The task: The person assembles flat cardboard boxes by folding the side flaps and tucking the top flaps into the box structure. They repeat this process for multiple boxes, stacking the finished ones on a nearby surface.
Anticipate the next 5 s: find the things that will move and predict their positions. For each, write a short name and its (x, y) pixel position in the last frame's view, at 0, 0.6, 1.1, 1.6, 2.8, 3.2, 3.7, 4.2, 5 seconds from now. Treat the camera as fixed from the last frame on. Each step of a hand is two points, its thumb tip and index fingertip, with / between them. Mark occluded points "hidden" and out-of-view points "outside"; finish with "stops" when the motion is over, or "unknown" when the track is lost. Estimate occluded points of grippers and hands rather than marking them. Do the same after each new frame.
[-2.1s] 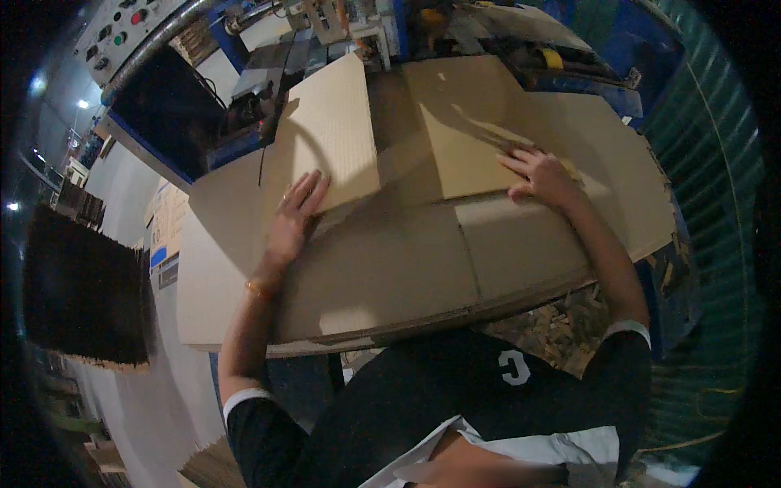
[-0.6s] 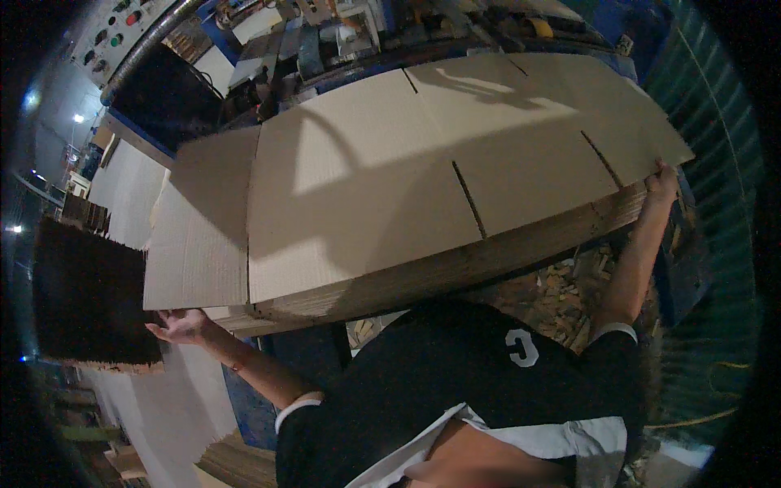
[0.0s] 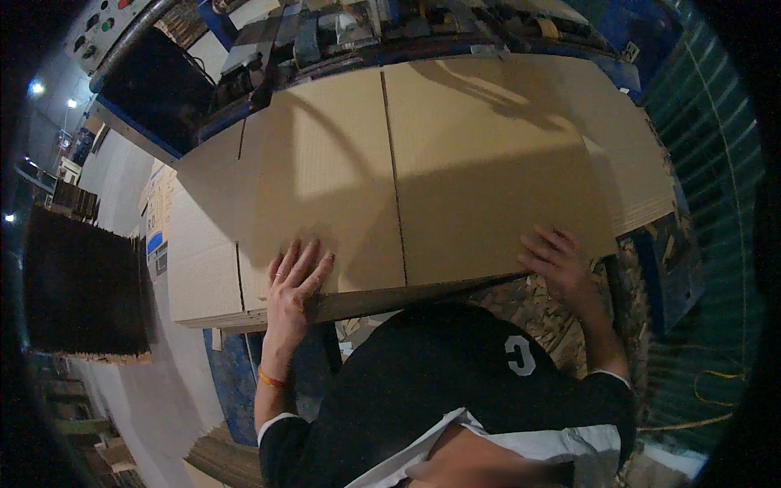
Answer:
flat brown cardboard box blank: (421, 177) (402, 86) (386, 25) hidden hidden hidden hidden hidden hidden
flat brown cardboard box blank: (210, 232) (210, 232) (424, 155) (412, 161) (402, 107) (387, 41) hidden hidden hidden
flat brown cardboard box blank: hidden hidden hidden hidden (405, 213) (405, 213) (399, 163) (404, 159) (405, 142)
left hand: (312, 284)/(323, 253) (300, 164)/(302, 125) (201, 247)/(172, 243) (166, 300)/(159, 307) (313, 189)/(315, 157) (289, 156)/(265, 126) (186, 291)/(170, 309) (150, 287)/(155, 272) (305, 242)/(318, 212)
right hand: (535, 268)/(524, 253) (489, 142)/(482, 106) (612, 182)/(634, 172) (653, 181)/(665, 181) (523, 165)/(515, 126) (520, 120)/(522, 86) (620, 187)/(632, 178) (662, 166)/(668, 157) (538, 212)/(528, 183)

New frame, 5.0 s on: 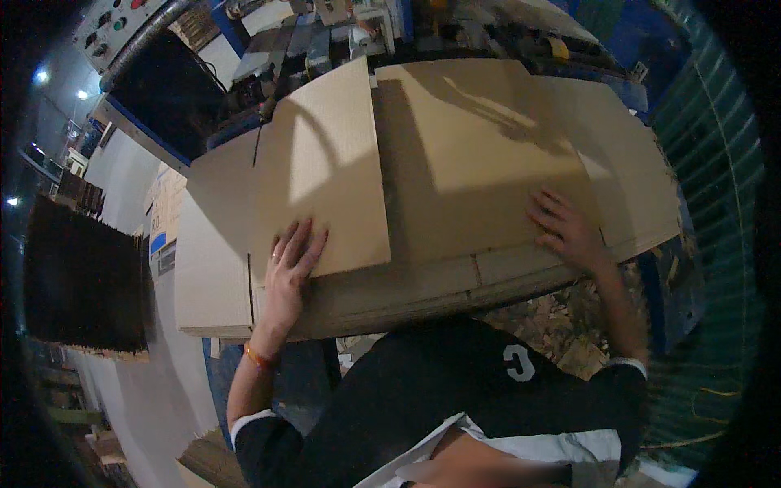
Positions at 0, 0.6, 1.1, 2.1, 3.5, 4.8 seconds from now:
flat brown cardboard box blank: (415, 165) (410, 77) (383, 38) hidden hidden hidden
flat brown cardboard box blank: (220, 232) (220, 232) (451, 179) (436, 211) (419, 185) (399, 73)
left hand: (310, 259)/(325, 231) (303, 132)/(296, 99) (195, 281)/(170, 290) (305, 319)/(314, 293) (275, 213)/(258, 192) (332, 137)/(311, 106)
right hand: (542, 238)/(534, 209) (490, 128)/(491, 104) (613, 211)/(636, 214) (552, 300)/(545, 286) (573, 134)/(580, 138) (525, 139)/(527, 113)

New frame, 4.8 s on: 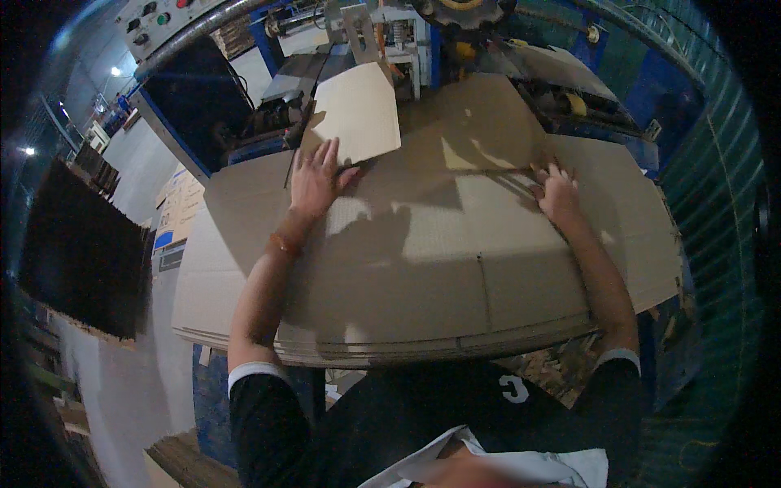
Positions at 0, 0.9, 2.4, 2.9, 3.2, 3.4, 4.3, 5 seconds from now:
flat brown cardboard box blank: (421, 238) (432, 234) (411, 109) hidden hidden hidden hidden hidden
flat brown cardboard box blank: hidden hidden (412, 239) (407, 231) (415, 236) (421, 234) (437, 231) (418, 109)
left hand: (349, 175)/(334, 142) (169, 299)/(167, 294) (335, 199)/(318, 163) (215, 303)/(186, 306) (157, 297)/(134, 296) (146, 272)/(132, 266) (329, 321)/(346, 291) (310, 190)/(298, 152)
right hand: (534, 198)/(539, 171) (682, 239)/(687, 229) (539, 206)/(542, 175) (631, 279)/(641, 271) (651, 271)/(659, 263) (660, 263)/(666, 259) (536, 319)/(527, 297) (534, 215)/(532, 184)

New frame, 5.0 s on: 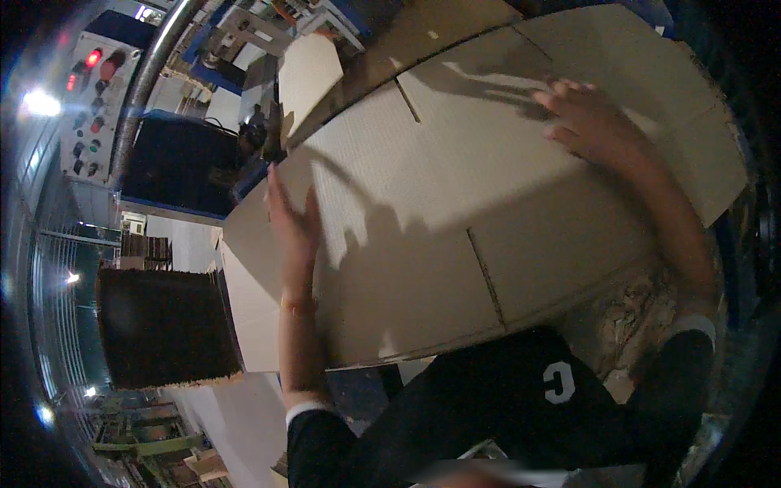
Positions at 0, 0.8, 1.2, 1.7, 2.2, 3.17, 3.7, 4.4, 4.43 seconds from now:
flat brown cardboard box blank: (433, 189) (437, 204) (435, 230) (443, 205) (411, 103) hidden hidden hidden hidden
flat brown cardboard box blank: hidden hidden hidden (254, 310) (254, 310) (425, 214) (385, 277) (440, 245) (441, 245)
left hand: (306, 202)/(272, 175) (246, 356)/(239, 354) (259, 342)/(252, 336) (353, 342)/(356, 317) (338, 210)/(317, 181) (261, 325)/(248, 337) (166, 336)/(148, 339) (370, 350)/(376, 319) (374, 347)/(383, 315)
right hand: (566, 129)/(549, 90) (727, 190)/(736, 178) (724, 250)/(744, 220) (606, 286)/(592, 274) (560, 133)/(546, 102) (701, 162)/(708, 149) (722, 166)/(735, 166) (615, 305)/(600, 294) (613, 303)/(598, 291)

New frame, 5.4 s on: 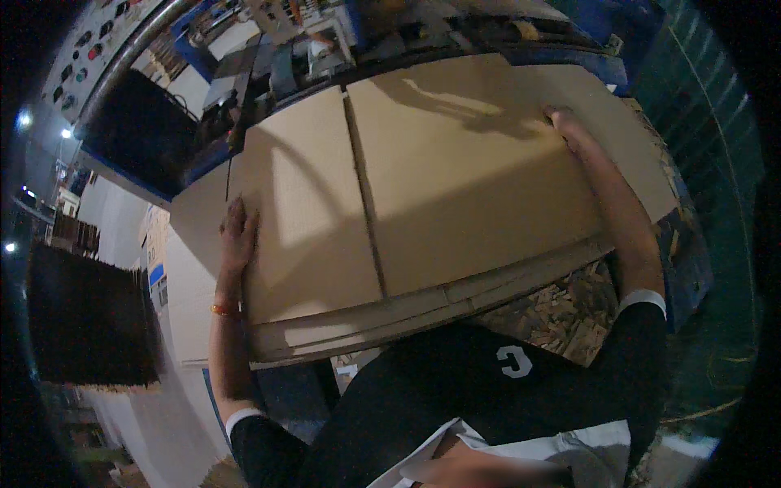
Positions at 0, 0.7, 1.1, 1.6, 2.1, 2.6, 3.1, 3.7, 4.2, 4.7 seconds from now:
flat brown cardboard box blank: (409, 181) (390, 174) (375, 107) (372, 61) hidden hidden hidden hidden hidden hidden
flat brown cardboard box blank: (199, 250) (199, 250) (199, 250) (199, 250) (410, 184) (408, 215) (399, 176) (375, 77) hidden hidden
flat brown cardboard box blank: hidden hidden hidden hidden hidden (202, 273) (202, 273) (202, 273) (415, 187) (406, 224)
left hand: (251, 217)/(239, 200) (325, 300)/(293, 249) (298, 183)/(283, 152) (193, 304)/(169, 309) (163, 345)/(159, 335) (260, 344)/(250, 321) (283, 295)/(284, 257) (267, 186)/(245, 155) (182, 321)/(159, 331) (178, 341)/(168, 336)
right hand: (540, 105)/(537, 114) (541, 250)/(535, 204) (493, 139)/(486, 112) (613, 208)/(641, 197) (644, 181)/(648, 178) (545, 287)/(531, 276) (520, 242)/(506, 201) (477, 133)/(479, 92) (632, 190)/(648, 190) (647, 229)/(655, 212)

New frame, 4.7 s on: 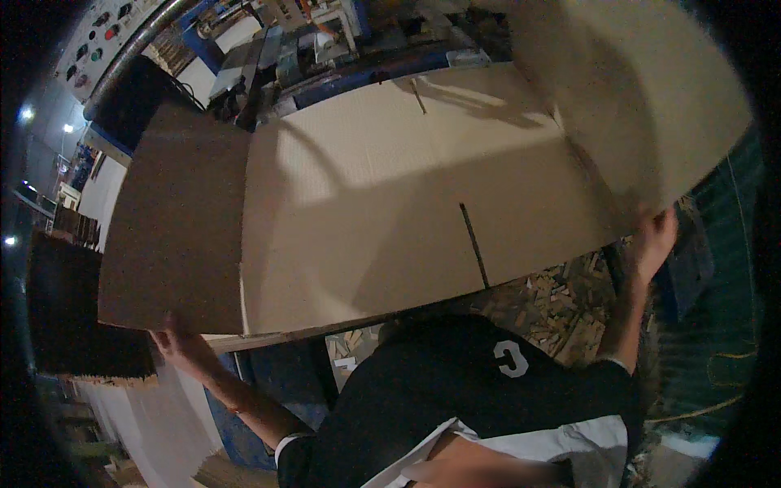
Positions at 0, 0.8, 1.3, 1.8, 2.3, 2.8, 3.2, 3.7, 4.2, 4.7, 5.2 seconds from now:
flat brown cardboard box blank: (409, 195) (390, 155) (400, 163) (387, 150) (376, 106) (360, 60) hidden hidden hidden hidden hidden
flat brown cardboard box blank: hidden (396, 279) (396, 279) (396, 279) (396, 279) (396, 279) (397, 172) (399, 163) (405, 190) (395, 174) (365, 88)
left hand: (177, 320)/(167, 314) (306, 272)/(318, 237) (258, 194)/(241, 182) (296, 216)/(263, 181) (312, 184)/(297, 142) (299, 161)/(280, 129) (202, 280)/(176, 293) (177, 311)/(170, 317) (202, 311)/(195, 300) (311, 294)/(319, 260) (306, 156)/(296, 123)
right hand: (642, 208)/(650, 191) (541, 209)/(529, 175) (535, 91)/(534, 95) (530, 127)/(532, 100) (505, 149)/(499, 118) (473, 127)/(467, 97) (603, 171)/(617, 156) (639, 164)/(648, 159) (628, 206)/(641, 190) (513, 261)/(499, 236) (475, 121)/(469, 93)

